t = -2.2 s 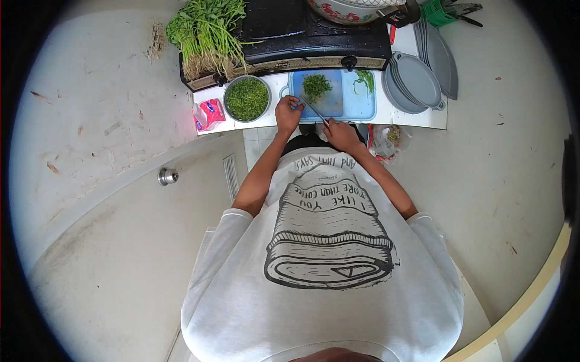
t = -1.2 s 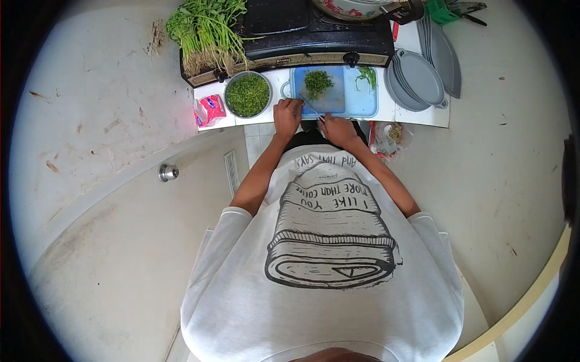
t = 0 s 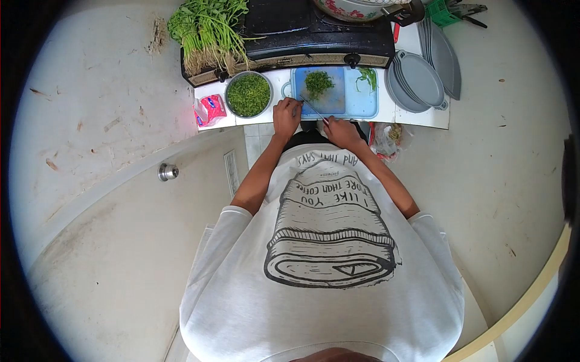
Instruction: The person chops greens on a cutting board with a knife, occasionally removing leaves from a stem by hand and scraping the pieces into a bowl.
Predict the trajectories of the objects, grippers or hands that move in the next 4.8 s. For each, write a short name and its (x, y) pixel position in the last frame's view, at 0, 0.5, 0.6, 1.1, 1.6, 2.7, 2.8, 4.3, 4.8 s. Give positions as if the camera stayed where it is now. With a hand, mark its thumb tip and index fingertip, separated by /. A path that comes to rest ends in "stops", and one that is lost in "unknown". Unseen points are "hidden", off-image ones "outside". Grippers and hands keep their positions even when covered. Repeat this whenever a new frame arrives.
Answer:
kitchen knife with red handle: (320, 115) (322, 114) (322, 114) (321, 111) (324, 115) (323, 112) (324, 109) (339, 92) (359, 117)
left hand: (300, 107)/(300, 105) (303, 103)/(299, 99) (304, 103)/(298, 99) (305, 104)/(298, 99) (305, 104)/(298, 99) (302, 104)/(297, 100) (301, 103)/(296, 99) (315, 96)/(315, 78) (330, 95)/(331, 84)
right hand: (324, 127)/(332, 125) (326, 126)/(333, 123) (326, 126)/(333, 124) (326, 124)/(333, 121) (329, 126)/(336, 124) (329, 124)/(335, 120) (329, 120)/(336, 117) (344, 101)/(353, 97) (361, 125)/(366, 130)

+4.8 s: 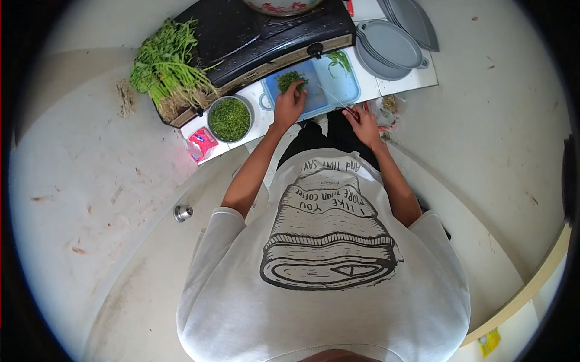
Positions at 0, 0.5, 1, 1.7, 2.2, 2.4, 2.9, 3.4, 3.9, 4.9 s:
kitchen knife with red handle: (342, 105) (366, 110) (383, 107) (382, 116) (377, 126) (374, 124) (384, 110) (388, 109) (366, 97) (354, 82)
left hand: (305, 94)/(302, 83) (342, 76)/(346, 71) (340, 76)/(346, 71) (337, 75)/(340, 73) (337, 74)/(338, 73) (337, 73)/(340, 72) (337, 71)/(340, 68) (337, 69)/(341, 67) (337, 67)/(340, 64) (337, 62)/(336, 61)
right hand: (345, 113)/(352, 115) (368, 119)/(371, 124) (384, 117)/(385, 124) (381, 128)/(380, 133) (373, 138)/(366, 143) (372, 135)/(365, 141) (382, 121)/(378, 125) (388, 119)/(383, 124) (369, 105)/(368, 112) (357, 88)/(354, 101)

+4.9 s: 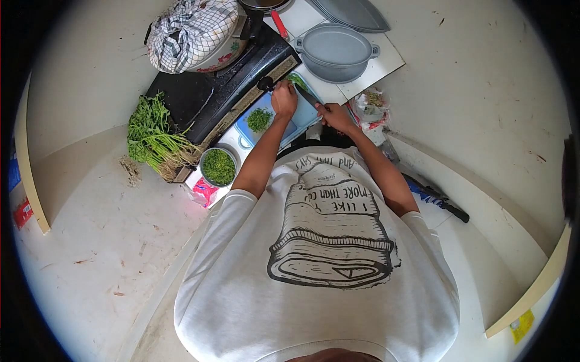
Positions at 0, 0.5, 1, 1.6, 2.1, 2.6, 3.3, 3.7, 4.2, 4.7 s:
kitchen knife with red handle: (312, 100) (318, 97) (302, 79) (281, 74) (281, 68) (266, 85) (257, 109) (280, 132) (274, 124) (265, 117)
thin green stem: (292, 82) (290, 90) (285, 95) (278, 101) (269, 112) (259, 119) (241, 143) (218, 163) (239, 162) (255, 158)
left hand: (291, 85)/(290, 84) (290, 90)/(289, 88) (278, 95)/(279, 92) (280, 108)/(275, 99) (263, 126)/(265, 120) (257, 123)/(254, 113) (242, 143)/(243, 139) (215, 157)/(216, 154) (237, 157)/(237, 154) (256, 156)/(255, 155)
right hand: (315, 105)/(319, 116) (325, 103)/(327, 116) (303, 94)/(309, 98) (283, 101)/(284, 93) (279, 99)/(287, 91) (268, 112)/(276, 107) (261, 125)/(267, 128) (289, 137)/(290, 126) (285, 122)/(282, 114) (276, 116)/(275, 107)

